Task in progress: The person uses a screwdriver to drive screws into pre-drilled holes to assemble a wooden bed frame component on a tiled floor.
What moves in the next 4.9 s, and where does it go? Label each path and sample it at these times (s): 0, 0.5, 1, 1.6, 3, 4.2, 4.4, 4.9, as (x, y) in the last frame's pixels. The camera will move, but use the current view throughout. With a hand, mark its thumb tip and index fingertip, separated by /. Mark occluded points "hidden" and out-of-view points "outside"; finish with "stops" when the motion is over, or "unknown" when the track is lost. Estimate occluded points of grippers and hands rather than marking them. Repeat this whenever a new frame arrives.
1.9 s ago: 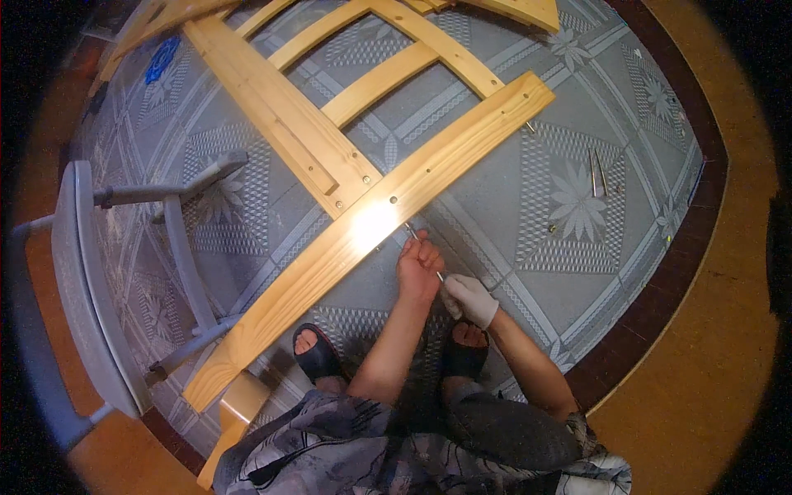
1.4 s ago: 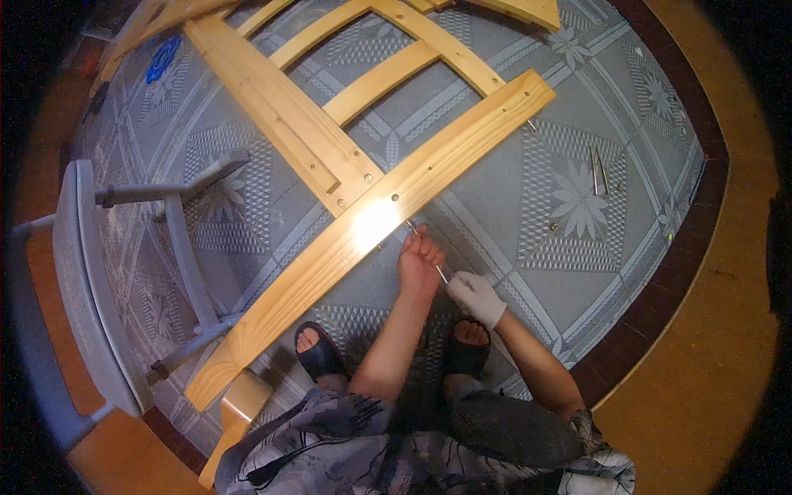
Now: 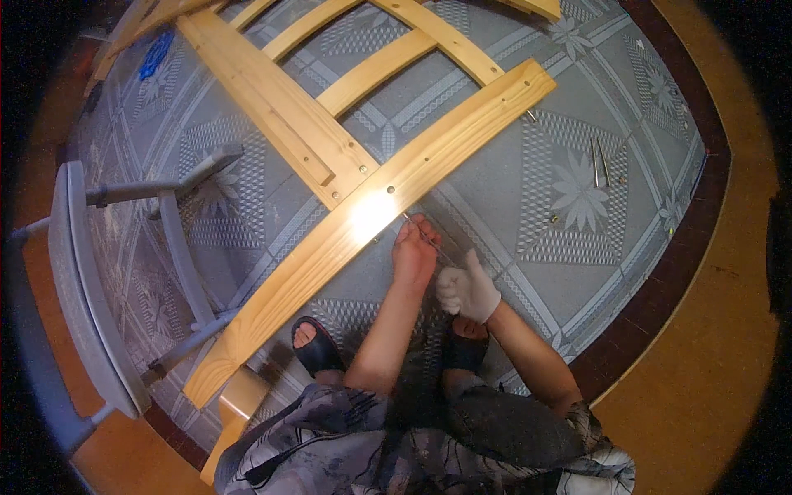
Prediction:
metal hex key screwdriver: (433, 246) (433, 242) (435, 247) (427, 249) (401, 267) (404, 272) (400, 269) (401, 262)
left hand: (414, 221)/(421, 216) (413, 220)/(422, 216) (415, 222)/(420, 219) (418, 233)/(427, 229) (388, 253)/(392, 248) (389, 250)/(396, 246) stops
right hand: (472, 249)/(450, 284) (459, 257)/(461, 280) (455, 260)/(443, 285) (438, 278)/(452, 280) (438, 272)/(431, 302) (422, 279)/(431, 307) (423, 281)/(434, 309) (422, 284)/(439, 285)

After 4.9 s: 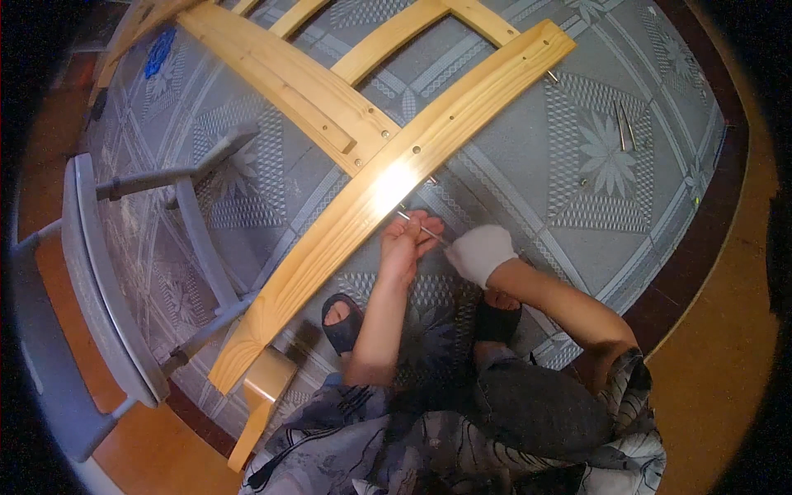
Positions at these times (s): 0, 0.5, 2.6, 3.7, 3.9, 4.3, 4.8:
right hand: (451, 253)/(468, 255) (442, 265)/(455, 263) (446, 258)/(457, 266) (439, 269)/(445, 279) (447, 255)/(442, 287) (448, 251)/(458, 270) (437, 261)/(447, 260)

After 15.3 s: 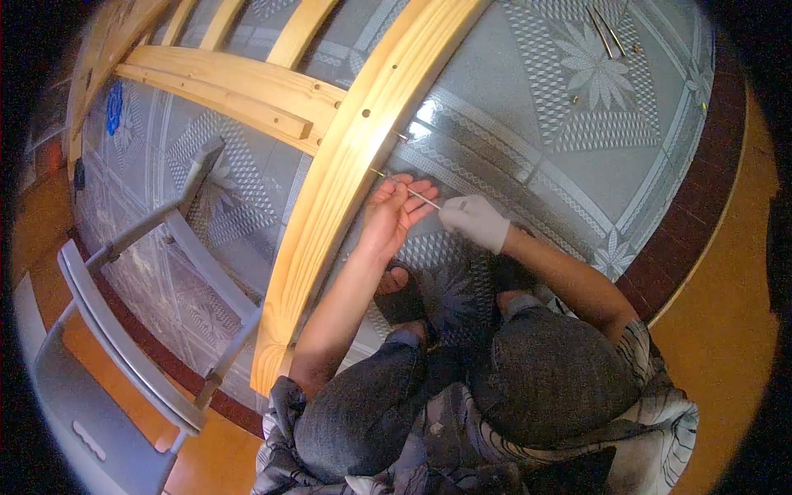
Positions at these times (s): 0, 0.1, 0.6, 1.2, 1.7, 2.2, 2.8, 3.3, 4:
right hand: (443, 215)/(457, 229) (441, 218)/(455, 223) (454, 209)/(456, 233) (436, 231)/(450, 229) (434, 216)/(442, 244) (446, 211)/(459, 216) (456, 195)/(451, 226) (434, 233)/(448, 237) (446, 205)/(453, 235)

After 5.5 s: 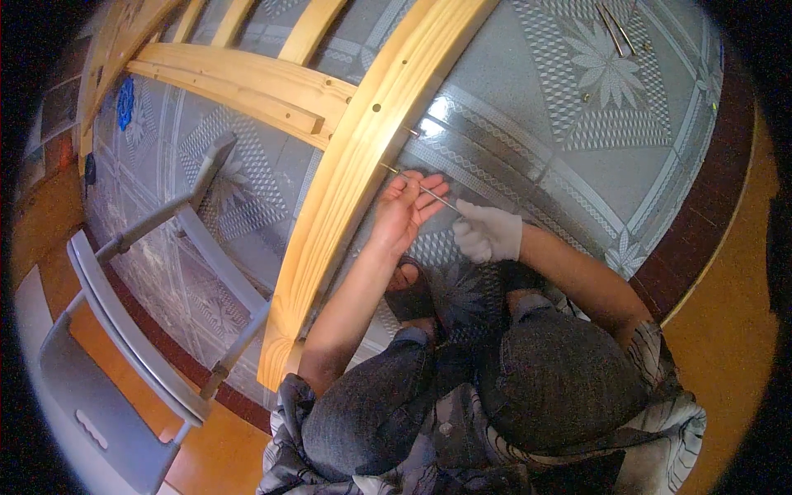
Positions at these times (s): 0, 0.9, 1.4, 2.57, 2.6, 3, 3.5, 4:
right hand: (462, 201)/(468, 234) (476, 187)/(481, 218) (450, 229)/(471, 226) (472, 196)/(468, 235) (474, 194)/(472, 231) (455, 222)/(468, 219) (464, 206)/(468, 234) (463, 215)/(476, 229)

